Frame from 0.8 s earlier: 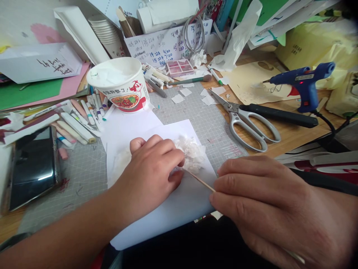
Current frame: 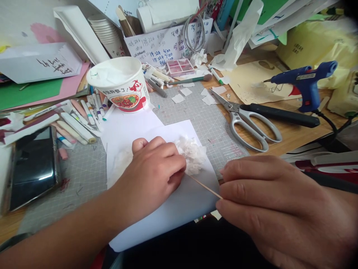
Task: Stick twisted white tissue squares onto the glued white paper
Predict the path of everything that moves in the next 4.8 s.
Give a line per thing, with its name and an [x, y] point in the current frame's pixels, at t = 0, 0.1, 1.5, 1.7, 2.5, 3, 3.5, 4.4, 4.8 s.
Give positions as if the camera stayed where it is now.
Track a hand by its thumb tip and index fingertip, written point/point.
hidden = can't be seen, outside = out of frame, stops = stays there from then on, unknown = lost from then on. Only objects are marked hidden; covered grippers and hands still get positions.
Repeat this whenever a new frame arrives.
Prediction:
pointed wooden craft stick: [215, 194] [218, 198] [228, 184] [245, 186] [220, 138] [231, 110] [248, 105] [270, 125] [256, 114]
left hand: [177, 168]/[179, 177] [177, 168]/[179, 176] [173, 159]/[176, 164] [162, 143]/[162, 149] [96, 85]/[106, 90] [138, 103]/[151, 107] [145, 109]/[148, 113] [184, 144]/[182, 151] [147, 116]/[146, 109]
right hand: [236, 214]/[242, 230] [239, 214]/[245, 232] [251, 204]/[240, 213] [270, 193]/[254, 203] [211, 143]/[198, 138] [221, 118]/[210, 115] [241, 110]/[224, 112] [262, 128]/[239, 136] [247, 114]/[227, 123]

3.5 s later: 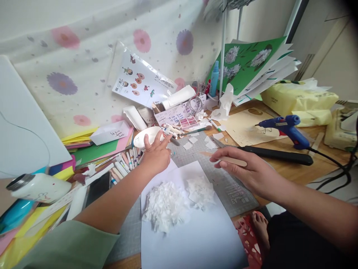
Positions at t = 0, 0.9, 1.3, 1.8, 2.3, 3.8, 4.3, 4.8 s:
pointed wooden craft stick: [226, 159] [232, 175] [228, 167] [236, 163] [231, 172] [232, 181] [224, 183] [233, 182]
left hand: [167, 157]/[169, 159] [193, 185]/[193, 191] [168, 162]/[168, 156] [171, 158]/[171, 159] [196, 195]/[199, 200] [196, 198]/[201, 197] [194, 198]/[196, 199] [195, 198]/[195, 202]
right hand: [220, 164]/[215, 163] [224, 178]/[221, 180] [220, 168]/[215, 171] [223, 167]/[220, 170] [217, 177]/[224, 189] [217, 186]/[222, 196] [211, 186]/[214, 195] [218, 187]/[219, 195]

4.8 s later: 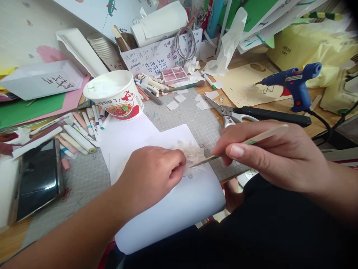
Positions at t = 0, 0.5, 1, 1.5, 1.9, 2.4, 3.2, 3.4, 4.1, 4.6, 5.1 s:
pointed wooden craft stick: [244, 143] [228, 161] [235, 156] [235, 158] [237, 158] [249, 155] [230, 141] [224, 143] [221, 132] [264, 99] [287, 94]
small white tissue square: [173, 105] [173, 105] [173, 105] [173, 105] [173, 102] [180, 159] [191, 165] [191, 164] hidden hidden hidden
left hand: [178, 165]/[178, 169] [182, 171]/[184, 175] [181, 172]/[183, 177] [158, 113]/[161, 110] [166, 107]/[168, 111] [177, 160]/[183, 164] [184, 168]/[187, 173] [184, 167]/[186, 171] [179, 161]/[180, 162] [175, 105]/[176, 102] [182, 100]/[180, 94]
right hand: [220, 152]/[216, 163] [215, 169]/[209, 173] [219, 166]/[216, 171] [222, 165]/[214, 175] [227, 167]/[218, 175] [234, 164]/[229, 170] [210, 148]/[218, 161] [205, 149]/[215, 162] [217, 118]/[216, 137] [286, 72]/[261, 98] [302, 70]/[274, 99]

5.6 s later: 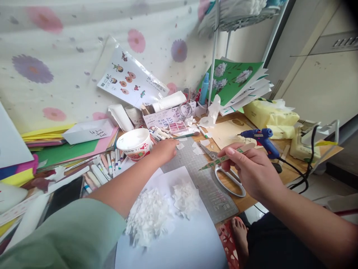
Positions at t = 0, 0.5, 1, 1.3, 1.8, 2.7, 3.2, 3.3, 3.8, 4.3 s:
pointed wooden craft stick: [224, 158] [226, 159] [196, 185] [182, 187] [170, 186] [168, 178] [178, 180] [176, 183] [167, 189] [161, 191]
small white tissue square: [180, 146] [179, 144] [183, 198] [184, 202] [182, 208] [179, 203] [185, 203] [185, 204] [183, 211] hidden
left hand: [179, 151]/[178, 145] [180, 148]/[179, 145] [177, 200]/[180, 203] [181, 205]/[181, 209] [177, 205]/[180, 211] [170, 201]/[179, 207] [171, 211]/[185, 215] [171, 211]/[185, 215] [170, 209]/[182, 213] [171, 209]/[179, 214]
right hand: [225, 149]/[220, 158] [228, 149]/[221, 157] [201, 174]/[201, 185] [182, 182]/[191, 193] [169, 178]/[180, 190] [172, 174]/[180, 183] [190, 170]/[192, 181] [189, 174]/[191, 185] [173, 187]/[183, 195] [160, 192]/[174, 197]

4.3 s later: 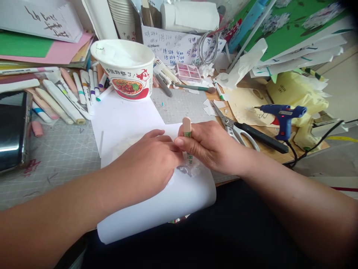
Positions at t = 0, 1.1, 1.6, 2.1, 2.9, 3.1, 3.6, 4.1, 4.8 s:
pointed wooden craft stick: [188, 139] hidden [250, 239] [262, 200] [212, 117] [199, 112] stops
blue hot glue gun: [284, 115] [284, 115] [284, 115] [284, 115] [284, 115] [284, 115] [301, 113] [329, 110] [189, 168]
white paper sheet with tissue flowers: [164, 191] [164, 191] [161, 209] [166, 211] [179, 205] [143, 183] stops
left hand: [170, 162]/[178, 169] [172, 155]/[182, 154] [161, 131]/[162, 126] [160, 135]/[157, 130] [133, 133]/[143, 135] [136, 138]/[149, 136] [144, 157]/[148, 148] [132, 146]/[145, 146] [127, 210]/[152, 163]
right hand: [173, 142]/[184, 151] [292, 122]/[269, 120] [221, 224]/[220, 225] [233, 184]/[232, 186] [210, 123]/[196, 122] [228, 117]/[210, 107] unknown

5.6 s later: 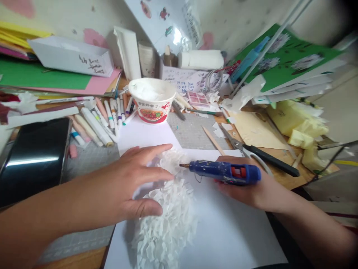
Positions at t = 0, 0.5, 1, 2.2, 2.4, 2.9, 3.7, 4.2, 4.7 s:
blue hot glue gun: [225, 172] [240, 147] hidden [219, 170] [220, 166] [224, 169] [206, 188] [202, 191] [206, 188]
long translucent glue stick: hidden hidden hidden hidden hidden hidden [290, 218] [249, 210] [248, 203]
left hand: [159, 204]/[170, 178] [289, 216]/[253, 195] unknown
right hand: [221, 190]/[221, 185] [273, 197]/[228, 169] unknown

